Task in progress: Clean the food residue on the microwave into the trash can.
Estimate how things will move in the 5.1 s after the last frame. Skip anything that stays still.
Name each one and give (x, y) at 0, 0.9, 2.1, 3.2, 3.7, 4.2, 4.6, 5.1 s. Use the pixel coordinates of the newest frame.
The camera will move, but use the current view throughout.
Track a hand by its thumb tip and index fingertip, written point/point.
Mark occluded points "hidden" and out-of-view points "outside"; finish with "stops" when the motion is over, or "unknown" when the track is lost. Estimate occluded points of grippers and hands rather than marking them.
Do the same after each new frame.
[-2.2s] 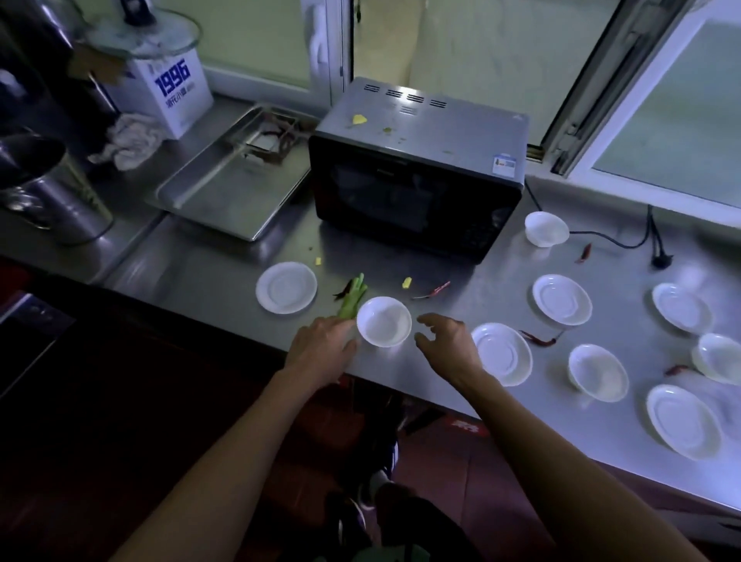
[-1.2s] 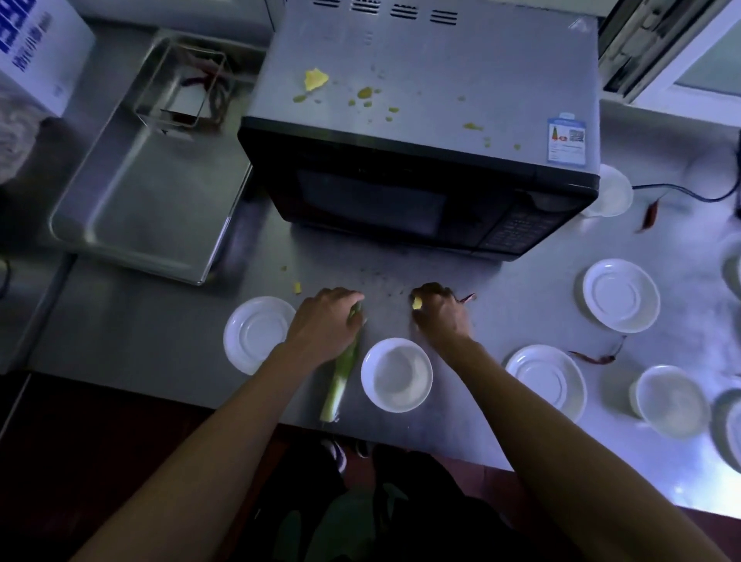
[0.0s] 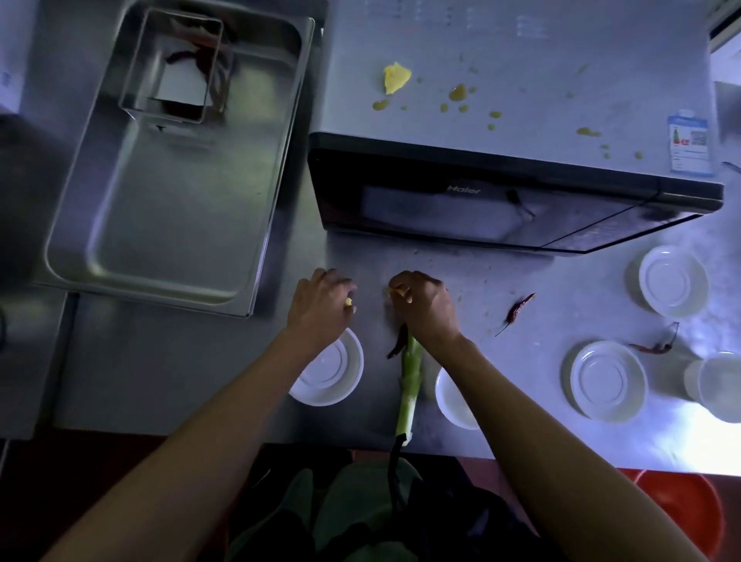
small yellow food scrap: (404, 294) (410, 301) outside outside outside outside outside (713, 559)
left hand: (350, 300)/(350, 291) (343, 295)/(348, 295) outside outside outside outside outside (731, 530)/(731, 533)
right hand: (397, 293)/(393, 286) (411, 305)/(407, 302) outside outside outside outside outside outside/(713, 560)

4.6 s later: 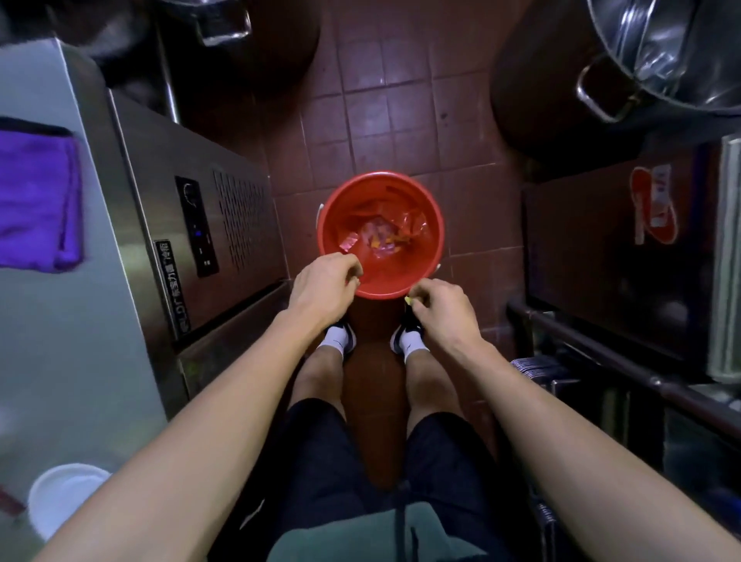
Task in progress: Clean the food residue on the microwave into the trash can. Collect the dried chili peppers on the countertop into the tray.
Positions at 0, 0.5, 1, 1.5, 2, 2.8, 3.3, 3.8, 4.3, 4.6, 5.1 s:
small yellow food scrap: (409, 301) (399, 266) (389, 248) hidden hidden hidden hidden hidden hidden hidden hidden
left hand: (355, 280)/(360, 276) (359, 253)/(363, 252) (368, 240)/(371, 239) (367, 239)/(369, 236) (379, 240)/(374, 224) (316, 329)/(290, 291) outside outside outside outside outside
right hand: (415, 302)/(412, 301) (401, 266)/(400, 265) (394, 247)/(391, 245) (398, 245)/(396, 240) (408, 243)/(411, 232) (365, 318)/(350, 286) outside/(177, 549) outside outside outside outside

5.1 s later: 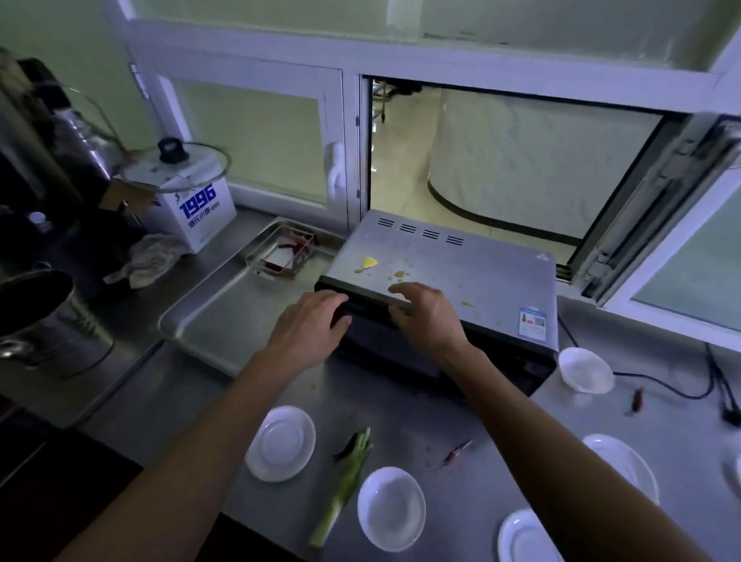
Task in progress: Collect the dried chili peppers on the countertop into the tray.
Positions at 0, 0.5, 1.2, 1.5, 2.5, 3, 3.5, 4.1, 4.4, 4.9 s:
yellow food chunk: (369, 263) (369, 263) (371, 260) (383, 262) outside outside outside outside outside outside
left hand: (347, 316)/(344, 296) (345, 271)/(345, 257) (342, 259)/(345, 251) (358, 259)/(362, 248) (568, 522)/(579, 500) outside outside outside outside outside
right hand: (397, 308)/(393, 293) (376, 266)/(375, 253) (368, 259)/(371, 255) (386, 262)/(387, 259) outside outside outside outside outside outside

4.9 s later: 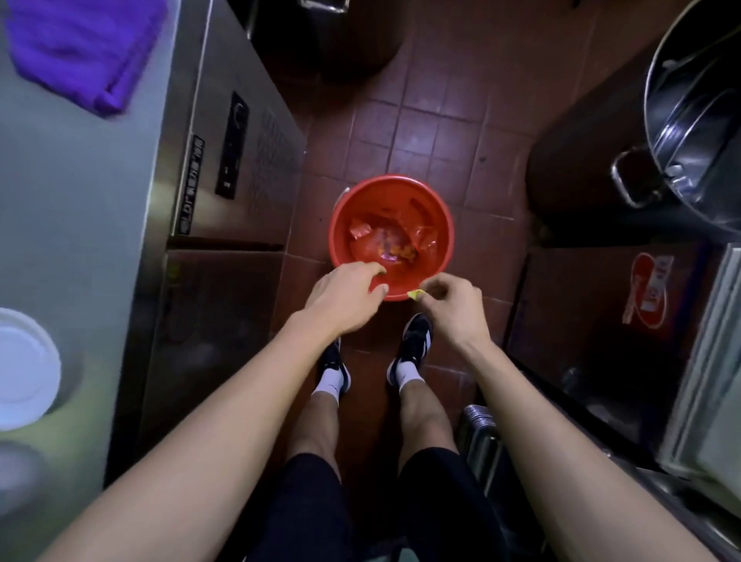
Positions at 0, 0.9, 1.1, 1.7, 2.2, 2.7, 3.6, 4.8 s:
yellow food chunk: (415, 294) (390, 248) (390, 248) hidden hidden hidden hidden hidden
left hand: (387, 283)/(385, 268) (373, 269)/(372, 260) (370, 275)/(369, 264) (353, 286)/(350, 270) (219, 344)/(213, 316) outside outside outside
right hand: (417, 293)/(419, 293) (400, 257)/(400, 253) (401, 266)/(399, 262) (397, 272)/(393, 260) (271, 308)/(260, 288) outside outside outside

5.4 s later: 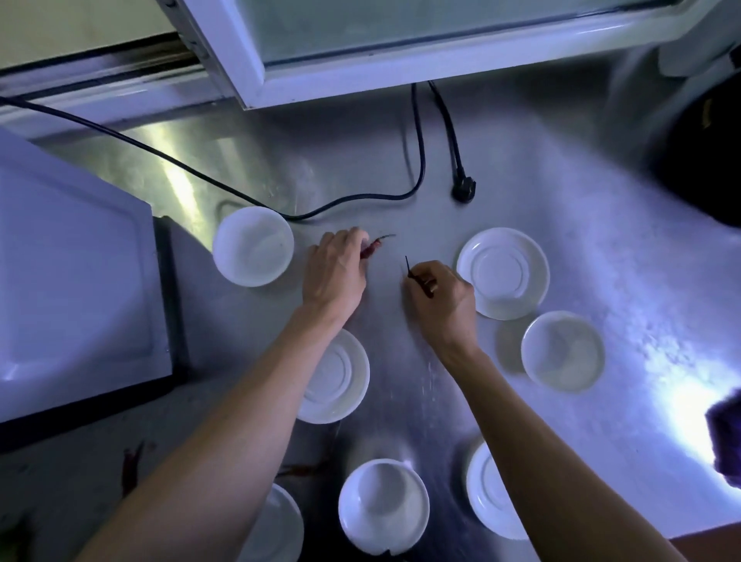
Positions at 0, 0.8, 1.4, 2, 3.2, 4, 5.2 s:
dried red chili pepper: (420, 282) (400, 338) (216, 498) outside outside outside outside
dried red chili pepper: (370, 248) (318, 347) (137, 551) outside outside outside outside
left hand: (365, 251)/(362, 248) (309, 364)/(314, 355) outside outside outside outside outside
right hand: (416, 282)/(415, 281) (397, 350)/(389, 343) (207, 524)/(195, 520) outside outside outside outside

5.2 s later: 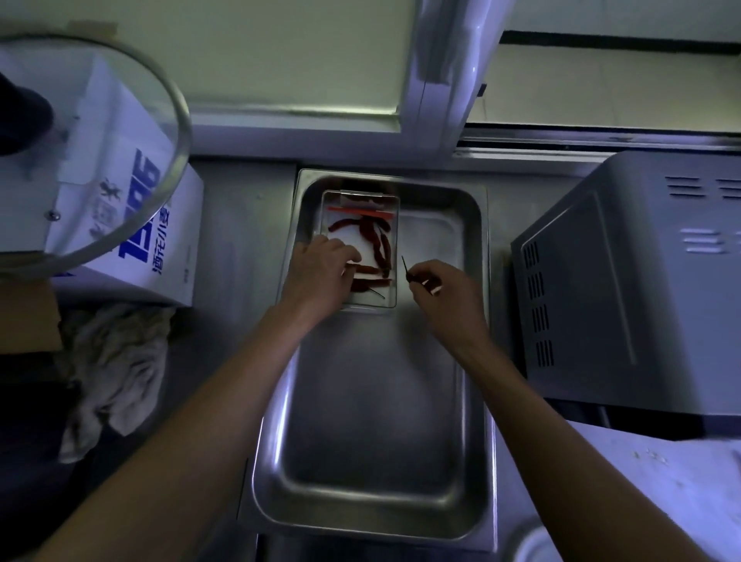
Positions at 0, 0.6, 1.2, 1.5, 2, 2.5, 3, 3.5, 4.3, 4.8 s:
dried red chili pepper: (418, 279) (349, 248) (362, 277) (362, 277) hidden hidden hidden hidden hidden hidden
dark dried chili pepper: (649, 540) (649, 540) (649, 540) (649, 540) (649, 540) (649, 540) (649, 540) (637, 532) (634, 512) outside
left hand: (350, 268)/(356, 256) (310, 278)/(314, 267) (360, 332)/(359, 311) (444, 422)/(443, 394) outside outside outside (642, 544)/(627, 534) (643, 521)/(625, 517) outside
right hand: (416, 283)/(410, 276) (354, 250)/(345, 248) (406, 340)/(408, 320) (504, 456)/(496, 431) outside outside outside outside outside outside

